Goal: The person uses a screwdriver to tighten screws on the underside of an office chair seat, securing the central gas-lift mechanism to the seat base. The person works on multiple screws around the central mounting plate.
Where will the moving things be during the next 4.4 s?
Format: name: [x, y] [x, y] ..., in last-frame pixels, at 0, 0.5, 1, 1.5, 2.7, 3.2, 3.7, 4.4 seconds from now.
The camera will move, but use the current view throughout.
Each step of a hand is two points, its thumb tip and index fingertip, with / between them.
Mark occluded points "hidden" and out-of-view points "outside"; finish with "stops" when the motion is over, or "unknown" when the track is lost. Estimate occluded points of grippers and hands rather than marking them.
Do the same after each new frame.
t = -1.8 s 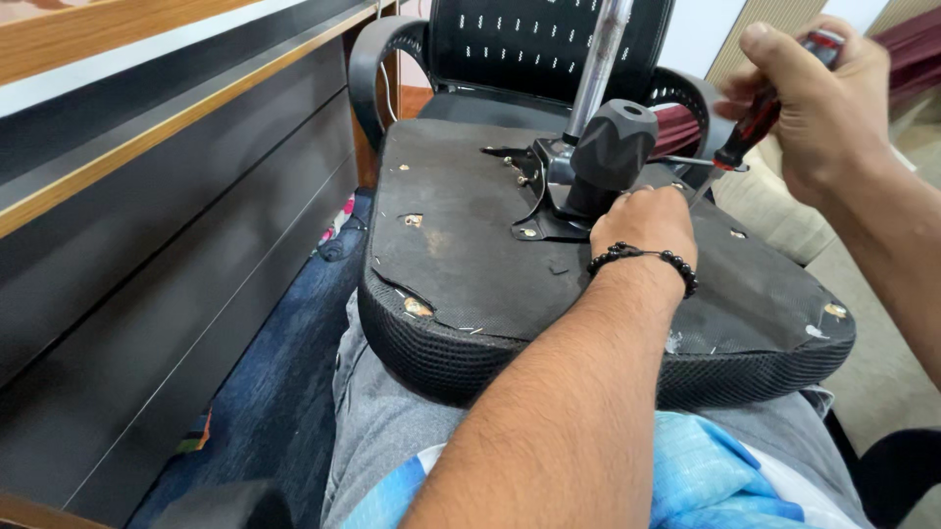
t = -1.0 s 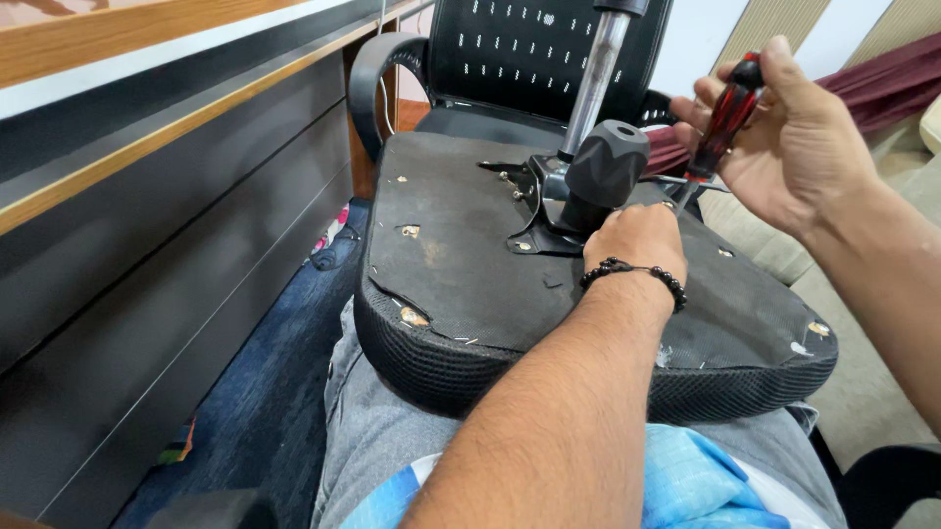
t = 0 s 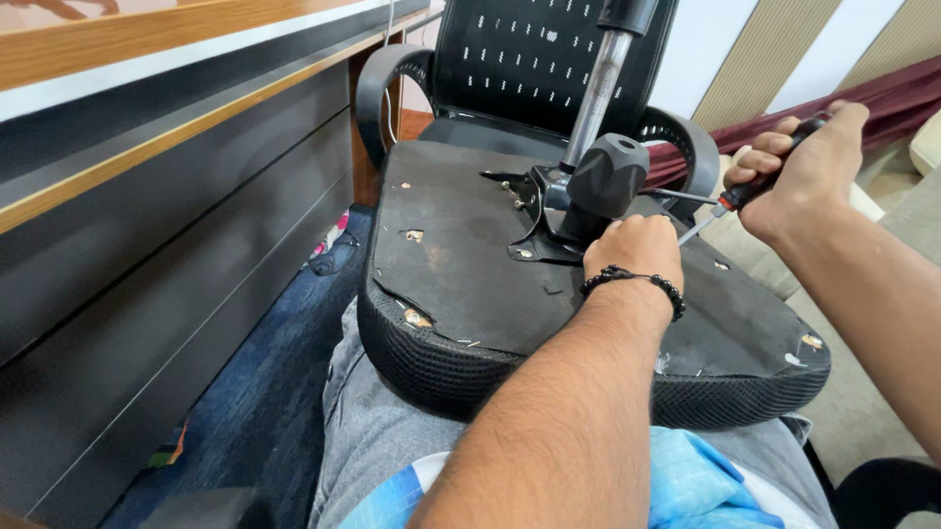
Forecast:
red and black screwdriver: [756, 181] [722, 153] [713, 156] [706, 148] [729, 160] [721, 156] [722, 154] [726, 171]
left hand: [658, 245]/[661, 244] [655, 244]/[659, 243] [654, 242]/[657, 237] [655, 240]/[660, 239] [659, 244]/[662, 238] [662, 248]/[659, 242] [669, 256]/[662, 239] [669, 260]/[663, 245]
right hand: [844, 93]/[797, 131] [781, 73]/[744, 94] [744, 74]/[730, 77] [757, 62]/[731, 66] [758, 88]/[793, 81] [780, 96]/[761, 79] [771, 103]/[753, 64] [743, 141]/[795, 85]

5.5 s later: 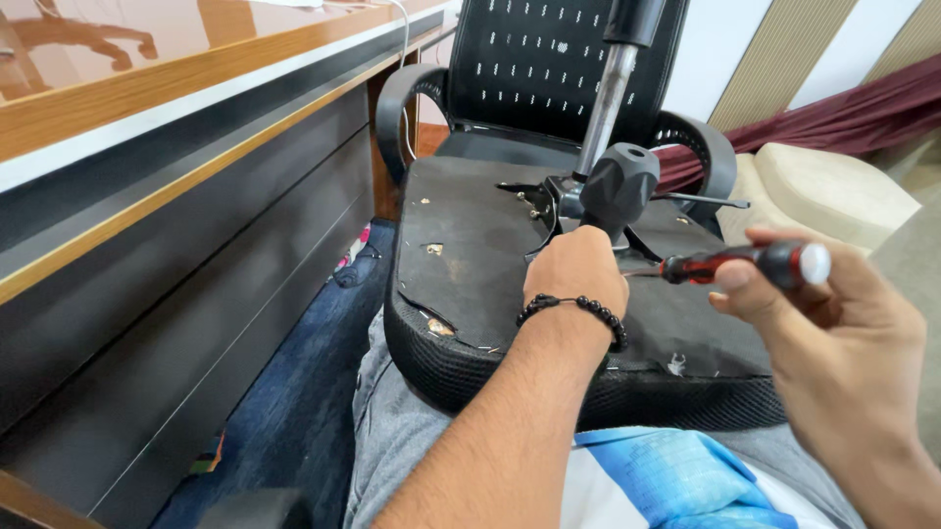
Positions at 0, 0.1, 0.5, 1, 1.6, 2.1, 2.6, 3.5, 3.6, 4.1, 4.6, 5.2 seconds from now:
red and black screwdriver: [713, 267] [710, 275] [713, 316] [730, 296] [587, 228] [560, 216] [504, 185] [492, 182] [482, 181] [445, 154] [446, 156] [469, 161]
small metal screw: hidden hidden hidden hidden [441, 301] hidden hidden hidden hidden hidden [419, 319] [421, 317]
left hand: [605, 272]/[596, 265] [594, 257]/[577, 240] [564, 242]/[537, 228] [539, 223]/[538, 226] [424, 290]/[440, 288] [449, 325]/[456, 307] [446, 325]/[444, 308] [445, 311]/[434, 296] [440, 312]/[430, 301] [440, 303]/[427, 300] [385, 308]/[416, 286] [407, 304]/[415, 299]
right hand: [735, 268]/[752, 231] [734, 288]/[751, 255] [722, 325]/[711, 302] [755, 298]/[760, 279] [658, 165]/[609, 188] [598, 145]/[570, 169] [510, 126]/[554, 63] [509, 135]/[547, 33] [496, 141]/[528, 36] [435, 166]/[457, 9] [455, 168]/[479, 12] [465, 155]/[506, 16]

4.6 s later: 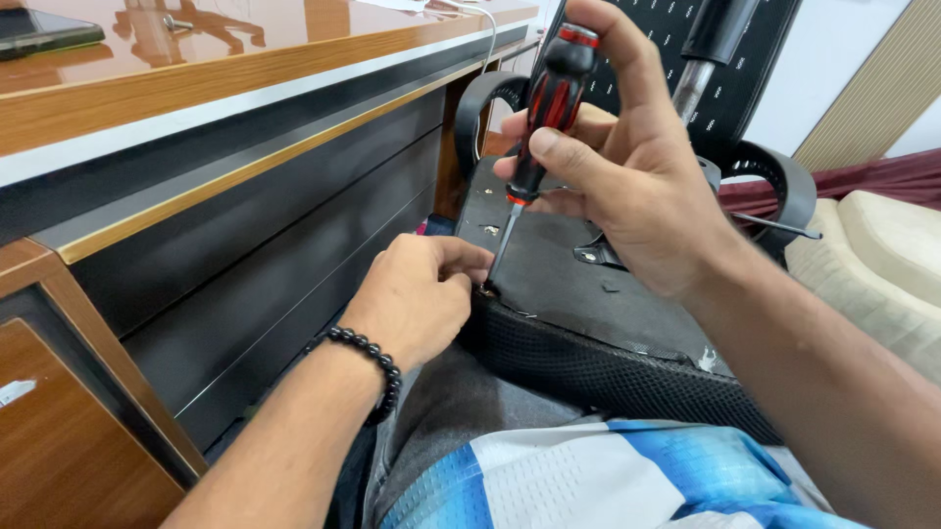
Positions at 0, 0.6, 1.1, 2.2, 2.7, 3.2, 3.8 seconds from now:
red and black screwdriver: [540, 140] [557, 148] [546, 140] [560, 149] [529, 127] [532, 135] [533, 134]
left hand: [454, 278]/[483, 264] [475, 276]/[480, 276] [499, 274]/[492, 267] [511, 265]/[500, 259] [501, 255]/[495, 262] [509, 268]/[485, 270] [506, 262]/[496, 270]
right hand: [547, 150]/[590, 16] [556, 141]/[613, 22] [593, 67]/[569, 26] [633, 38]/[585, 75] [547, 132]/[514, 137] [506, 191]/[509, 169] [537, 181]/[520, 172]

